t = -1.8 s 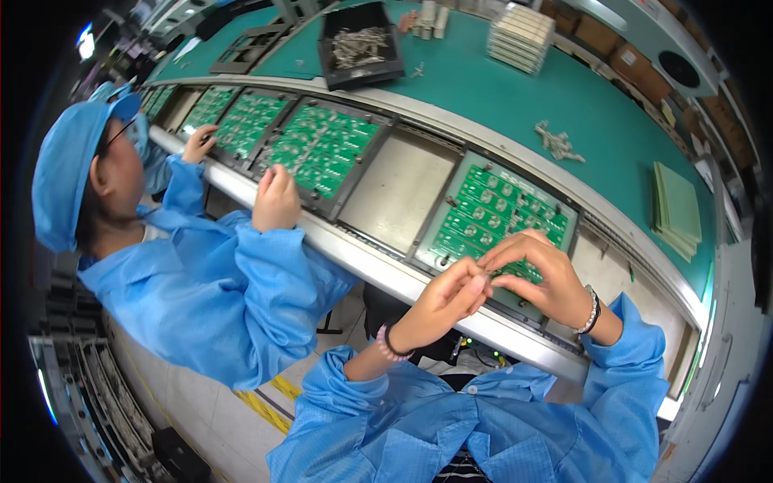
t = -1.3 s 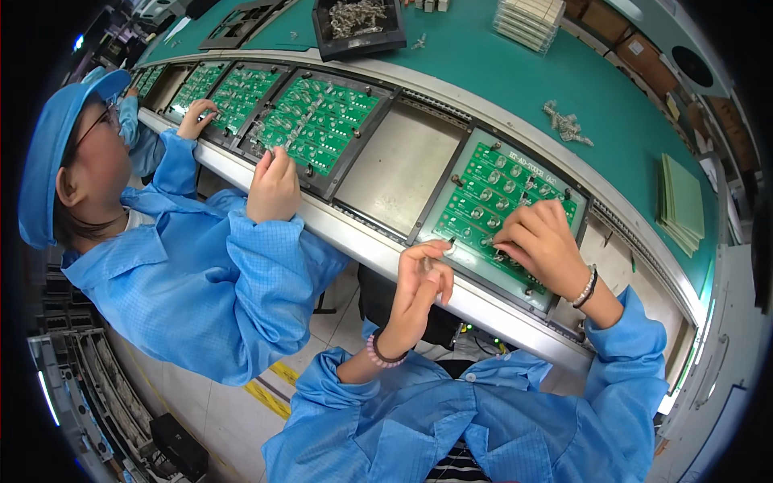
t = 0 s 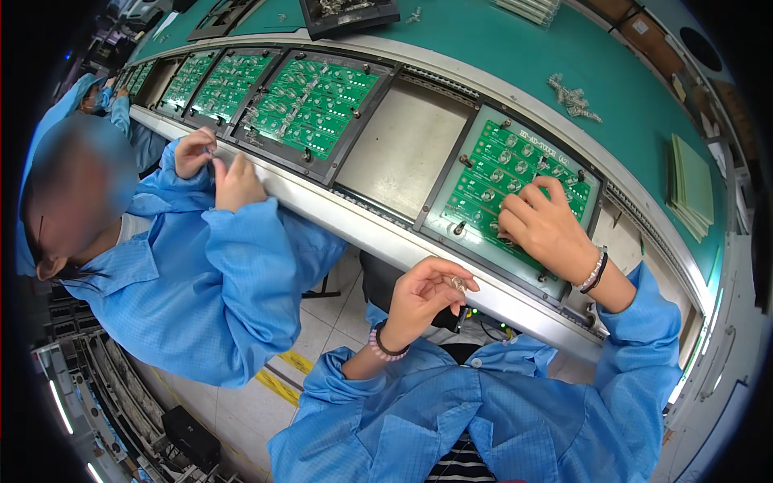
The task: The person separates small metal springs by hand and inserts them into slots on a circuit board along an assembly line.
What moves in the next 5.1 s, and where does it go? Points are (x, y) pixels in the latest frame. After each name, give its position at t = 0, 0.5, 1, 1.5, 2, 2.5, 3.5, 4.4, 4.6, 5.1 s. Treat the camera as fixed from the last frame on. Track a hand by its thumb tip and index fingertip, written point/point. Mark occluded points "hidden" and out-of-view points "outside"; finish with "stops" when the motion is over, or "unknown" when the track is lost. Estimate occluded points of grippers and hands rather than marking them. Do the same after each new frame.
small metal coil spring: (502, 237) (451, 208) (558, 184) (556, 171) hidden hidden hidden hidden hidden (506, 345)
small metal coil spring: (457, 284) (451, 285) (460, 277) hidden hidden hidden hidden hidden (495, 328) (495, 343)
left hand: (459, 285)/(464, 273) (455, 287)/(457, 275) (466, 287)/(470, 266) (484, 311)/(484, 289) (481, 322)/(486, 300) (479, 316)/(483, 294) (475, 271)/(496, 255) (478, 278)/(497, 257) (495, 347)/(505, 316) (494, 356)/(504, 315)
right hand: (509, 229)/(510, 220) (461, 210)/(457, 199) (561, 197)/(562, 184) (567, 179)/(567, 169) (553, 185)/(550, 172) (556, 177)/(549, 169) (555, 183)/(548, 173) (568, 204)/(557, 182) (547, 298)/(534, 291) (516, 349)/(514, 340)

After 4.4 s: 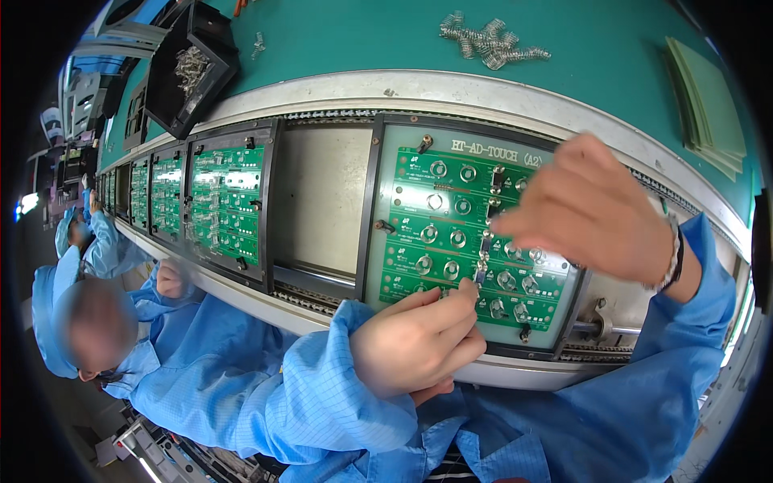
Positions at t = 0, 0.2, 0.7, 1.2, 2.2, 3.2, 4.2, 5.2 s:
small metal coil spring: hidden hidden (477, 417) (464, 403) (454, 379) (438, 349) (459, 377) (445, 386)
small metal coil spring: hidden (459, 407) (471, 408) (460, 396) (452, 370) (429, 347) (445, 360) (436, 372)
left hand: (439, 349)/(454, 327) (464, 421)/(467, 398) (474, 416)/(474, 385) (451, 384)/(464, 391) (444, 364)/(452, 362) (442, 356)/(422, 331) (451, 369)/(450, 327) (441, 373)/(442, 358)
right hand: (535, 254)/(510, 228) (512, 380)/(489, 383) (491, 417)/(484, 414) (480, 406)/(476, 409) (463, 383)/(459, 378) (450, 348)/(453, 339) (471, 386)/(459, 376) (465, 384)/(461, 390)

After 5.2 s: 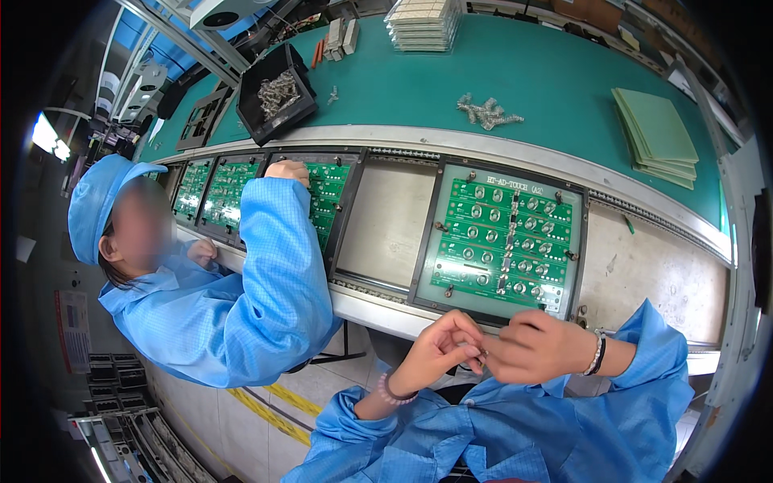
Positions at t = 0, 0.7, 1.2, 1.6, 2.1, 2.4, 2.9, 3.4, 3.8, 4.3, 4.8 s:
small metal coil spring: (482, 355) (483, 337) (487, 336) (491, 336) (485, 339) (481, 340) (473, 337) (483, 316) (490, 297) (472, 290) (453, 299)
small metal coil spring: (471, 350) (466, 335) (473, 340) (479, 344) (470, 338) (464, 334) (459, 336) (458, 340) (423, 310) (414, 316) (421, 313)
left hand: (475, 351)/(477, 336) (476, 342)/(476, 320) (472, 348)/(477, 338) (474, 343)/(473, 324) (468, 352)/(472, 335) (466, 342)/(464, 324) (461, 337)/(461, 331) (452, 325)/(463, 344) (418, 306)/(429, 307) (411, 314)/(420, 313) (418, 309)/(428, 304)
right hand: (498, 354)/(496, 354) (490, 351)/(483, 327) (495, 350)/(492, 343) (493, 343)/(493, 329) (486, 348)/(482, 340) (486, 339)/(486, 333) (481, 343)/(480, 332) (480, 355)/(474, 348) (498, 292)/(486, 284) (482, 297)/(475, 279) (468, 309)/(455, 290)

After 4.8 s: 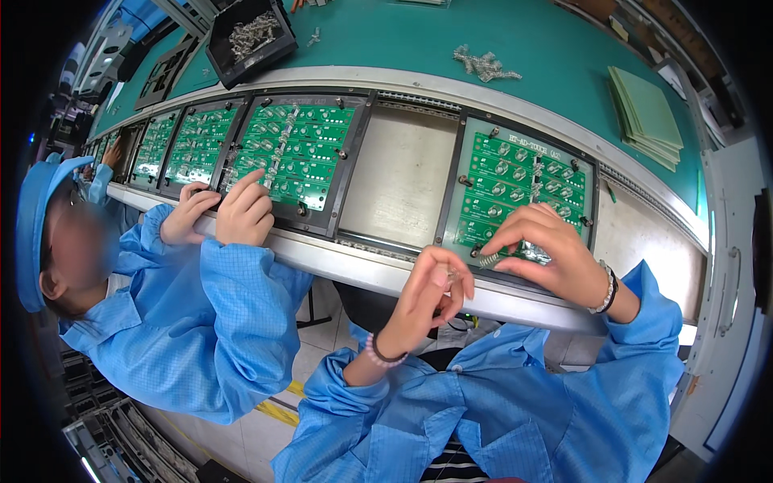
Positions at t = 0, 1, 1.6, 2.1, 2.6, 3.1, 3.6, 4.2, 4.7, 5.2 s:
small metal coil spring: (488, 261) hidden hidden (486, 228) (477, 214) (474, 212) (471, 210) (466, 215) (462, 218) hidden
small metal coil spring: (451, 277) (482, 279) (484, 236) (476, 230) (469, 218) (466, 215) (463, 212) (458, 216) (454, 220) hidden
left hand: (450, 272)/(457, 266) (471, 256)/(473, 287) (476, 230)/(481, 255) (473, 226)/(482, 236) (467, 209)/(468, 220) (460, 207)/(460, 214) (460, 205)/(462, 214) (454, 218)/(456, 242) (457, 222)/(453, 215) (457, 233)/(468, 246)
right hand: (502, 271)/(492, 251) (507, 277)/(501, 272) (503, 239)/(501, 232) (485, 240)/(481, 223) (480, 222)/(480, 208) (474, 224)/(473, 214) (474, 223)/(473, 206) (477, 239)/(472, 234) (468, 215)/(462, 210) (472, 259)/(465, 246)

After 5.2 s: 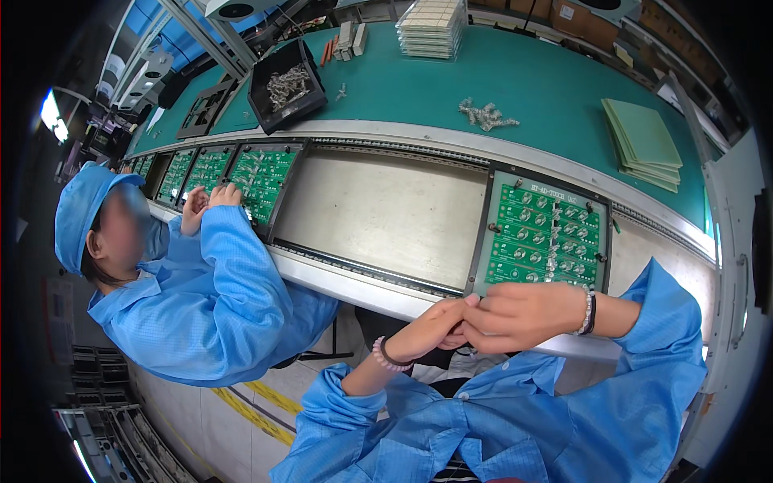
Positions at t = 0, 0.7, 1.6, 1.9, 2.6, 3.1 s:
left hand: (468, 299)/(481, 316) (459, 282)/(468, 288) (467, 296)/(460, 279) (464, 295)/(459, 289) (462, 285)/(471, 299) (472, 292)/(466, 280)
right hand: (482, 334)/(474, 319) (478, 295)/(471, 276) (475, 292)/(476, 285) (478, 300)/(480, 288) (474, 302)/(472, 290) (477, 279)/(479, 280)

